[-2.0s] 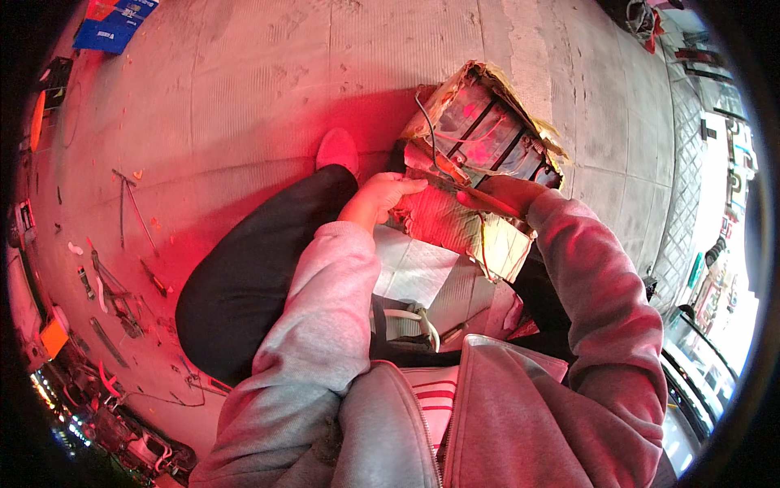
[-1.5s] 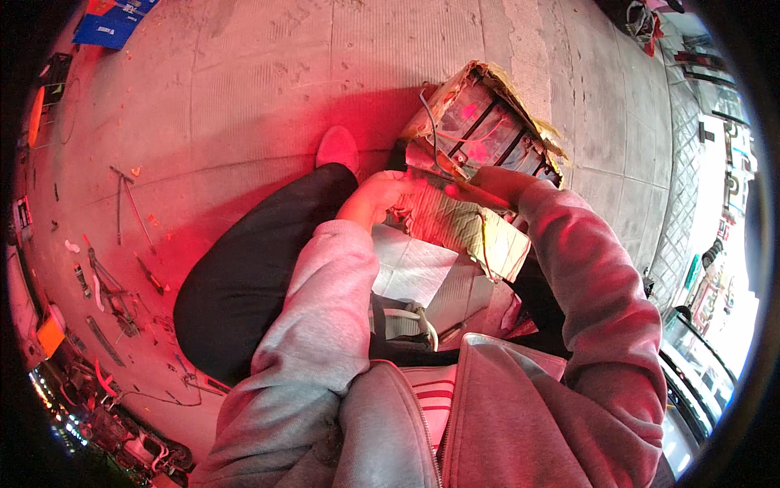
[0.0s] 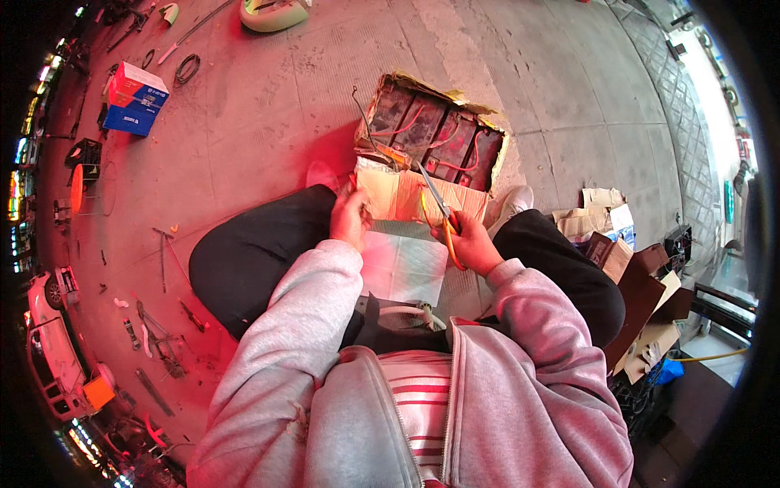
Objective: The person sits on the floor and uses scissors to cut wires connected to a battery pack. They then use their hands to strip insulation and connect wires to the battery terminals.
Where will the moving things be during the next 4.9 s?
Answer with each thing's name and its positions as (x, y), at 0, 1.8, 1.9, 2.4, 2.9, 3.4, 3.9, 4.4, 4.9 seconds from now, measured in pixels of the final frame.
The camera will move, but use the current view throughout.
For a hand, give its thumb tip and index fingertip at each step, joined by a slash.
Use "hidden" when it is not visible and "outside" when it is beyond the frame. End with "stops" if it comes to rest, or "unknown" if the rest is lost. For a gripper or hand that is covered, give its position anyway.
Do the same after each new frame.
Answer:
orange-handled scissors: (444, 212) (443, 212) (442, 212) (432, 202) (431, 192) (475, 170) (472, 202) (425, 199) (426, 173)
black socket with red and black wires: (429, 210) (423, 220) (423, 220) (425, 221) (425, 218) (426, 221) (427, 238) (421, 242) (428, 234)
left hand: (363, 189)/(363, 186) (400, 213)/(408, 208) (400, 214)/(408, 209) (403, 215)/(410, 214) (405, 213)/(411, 207) (406, 215)/(414, 209) (410, 227)/(422, 235) (419, 234)/(432, 238) (429, 234)/(440, 237)
right hand: (430, 234)/(438, 226) (439, 204)/(452, 240) (437, 200)/(449, 238) (422, 192)/(444, 228) (418, 184)/(435, 217) (467, 166)/(477, 200) (453, 219)/(468, 211) (419, 212)/(436, 202) (421, 187)/(437, 183)

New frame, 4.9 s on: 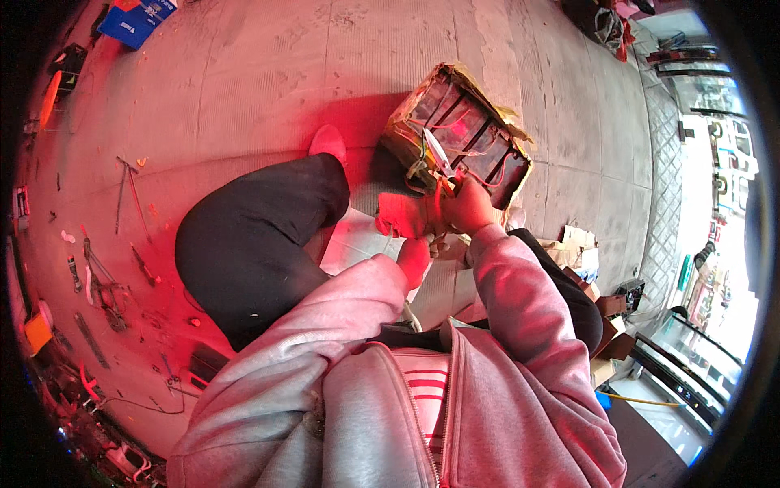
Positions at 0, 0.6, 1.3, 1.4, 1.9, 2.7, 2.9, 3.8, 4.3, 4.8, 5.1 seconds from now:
orange-handled scissors: (447, 174) (427, 167) (664, 220) (661, 216) (630, 196) (621, 209) (620, 209) (616, 207) (614, 206) (615, 207) (572, 202)
black socket with red and black wires: (436, 237) (440, 232) (466, 64) (492, 55) outside outside outside outside outside outside (397, 30)
left hand: (430, 233)/(440, 239) (432, 224)/(442, 230) (488, 91)/(490, 69) (508, 69)/(514, 42) outside outside outside (377, 7)/outside (361, 8)/outside (368, 7)/outside (402, 7)/(392, 29)
right hand: (440, 187)/(454, 187) (444, 160)/(445, 154) (638, 222)/(638, 225) (635, 221)/(633, 218) (615, 188)/(607, 187) (609, 205)/(600, 208) (606, 207)/(597, 207) (601, 210)/(593, 213) (597, 211)/(590, 213) (599, 214)/(589, 217) (564, 223)/(554, 212)

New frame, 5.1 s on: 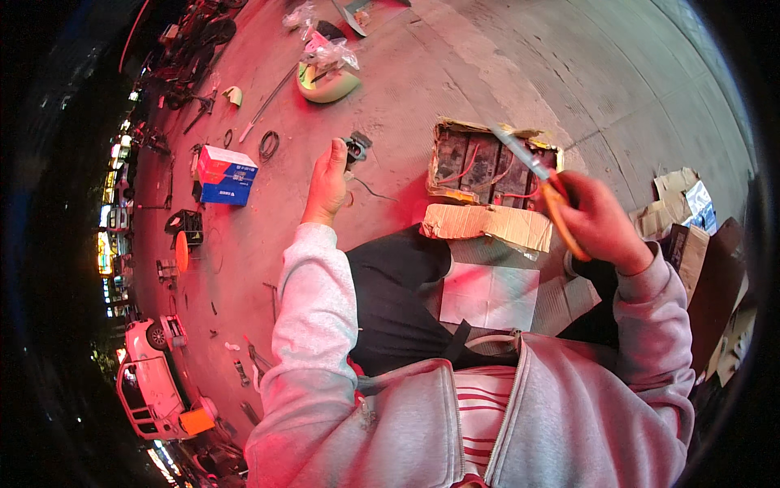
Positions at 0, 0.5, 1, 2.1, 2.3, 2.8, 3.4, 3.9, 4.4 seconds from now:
orange-handled scissors: (544, 176) (479, 240) (473, 237) (476, 209) (476, 207) (484, 186) (463, 214) (485, 183) (457, 214)
black socket with red and black wires: (356, 149) (394, 184) (407, 178) (407, 173) (410, 176) (389, 175) (391, 171) (379, 156) (380, 164)
left hand: (341, 140)/(358, 147) (384, 160)/(393, 182) (395, 168)/(405, 170) (410, 183)/(400, 167) (412, 184)/(402, 170) (379, 164)/(390, 169) (383, 173)/(384, 164) (372, 162)/(372, 151) (365, 170)/(372, 155)
right hand: (539, 202)/(538, 195) (486, 224)/(490, 289) (507, 206)/(460, 296) (467, 247)/(499, 227) (467, 233)/(493, 230) (473, 207)/(496, 215) (454, 233)/(470, 246) (465, 208)/(468, 216) (447, 234)/(470, 252)

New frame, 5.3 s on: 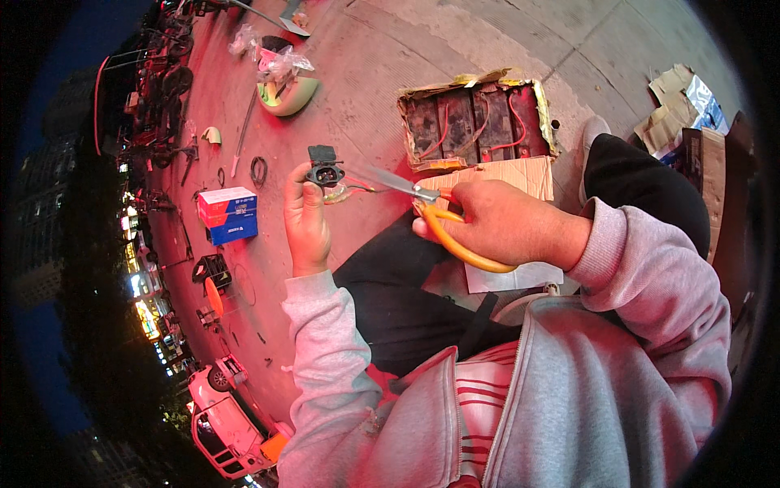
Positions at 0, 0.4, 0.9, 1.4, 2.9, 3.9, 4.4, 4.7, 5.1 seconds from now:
orange-handled scissors: (428, 195) (437, 201) (445, 150) (429, 194) (438, 206) (430, 189) (434, 202) (431, 200) (441, 141)
black socket with red and black wires: (324, 171) (349, 179) (335, 175) (338, 174) (366, 196) (343, 189) (355, 192) (360, 194) (327, 190)
left hand: (306, 185)/(314, 163) (346, 193)/(339, 178) (321, 183)/(329, 168) (331, 194)/(331, 174) (356, 205)/(359, 193) (325, 198)/(335, 183) (349, 206)/(348, 190) (357, 207)/(353, 193) (319, 196)/(322, 184)
right hand: (416, 220)/(450, 227) (425, 228)/(456, 231) (430, 183)/(455, 188) (426, 224)/(461, 219) (423, 229)/(468, 226) (430, 215)/(465, 208) (431, 227)/(463, 219) (430, 222)/(463, 220) (423, 166)/(461, 183)

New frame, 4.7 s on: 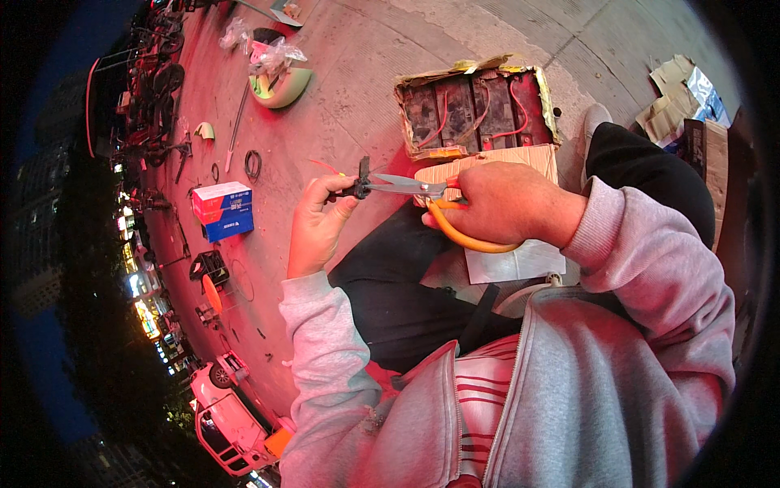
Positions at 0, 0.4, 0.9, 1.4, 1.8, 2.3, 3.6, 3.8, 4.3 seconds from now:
orange-handled scissors: (434, 190) (443, 128) (436, 176) (443, 192) (441, 204) (430, 217) (418, 229) (417, 229) (422, 225)
black socket with red and black wires: (358, 185) (324, 182) (323, 194) (318, 196) (326, 194) (351, 199) (338, 204) (346, 205) (360, 200)
left hand: (355, 200)/(351, 184) (315, 189)/(318, 176) (303, 190)/(322, 180) (283, 179)/(311, 160) (296, 181)/(321, 170) (329, 183)/(347, 179) (304, 182)/(338, 182) (321, 184)/(344, 186) (344, 177)/(354, 183)
right hand: (433, 214)/(467, 211) (425, 155)/(465, 173) (426, 200)/(457, 203) (438, 219)/(485, 224) (435, 237)/(480, 232) (418, 245)/(470, 256) (414, 233)/(457, 289) (410, 234)/(460, 284) (408, 254)/(453, 263)

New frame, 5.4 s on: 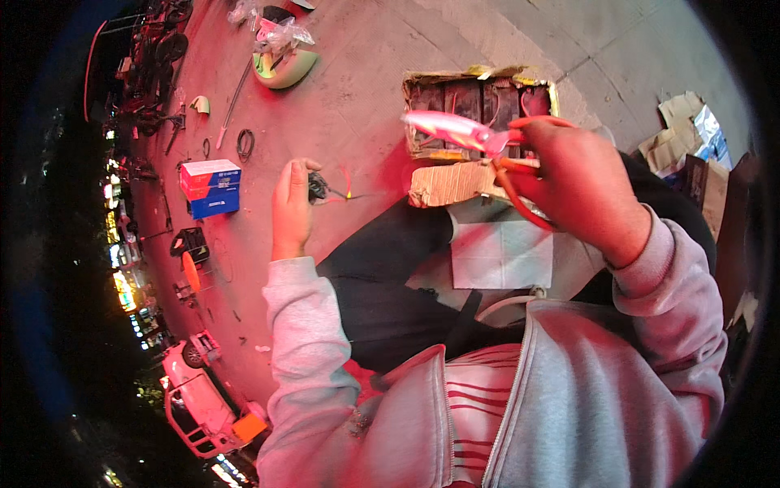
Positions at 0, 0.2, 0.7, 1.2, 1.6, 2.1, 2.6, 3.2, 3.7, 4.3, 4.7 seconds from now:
orange-handled scissors: (495, 143) (579, 60) (608, 62) (573, 101) (558, 123) (540, 148) (481, 183) (459, 205) (448, 199) (459, 187) (465, 193)
black socket with red and black wires: (317, 188) (320, 196) (332, 211) (328, 155) (321, 155) (319, 166) (382, 185) (386, 200) (380, 194) (368, 180) (372, 181)
left hand: (298, 163)/(317, 170) (325, 185)/(322, 185) (339, 193)/(338, 196) (331, 158)/(330, 140) (327, 165)/(317, 140) (326, 172)/(319, 153) (391, 200)/(388, 166) (399, 212)/(396, 180) (394, 207)/(383, 176) (380, 188)/(369, 161) (383, 189)/(371, 159)
right hand: (511, 168)/(522, 136) (565, 92)/(580, 98) (600, 98)/(617, 112) (574, 133)/(589, 131) (563, 156)/(581, 145) (554, 182)/(565, 153) (506, 206)/(524, 179) (502, 208)/(506, 195) (481, 206)/(492, 196) (486, 210)/(505, 180) (465, 229)/(502, 196)

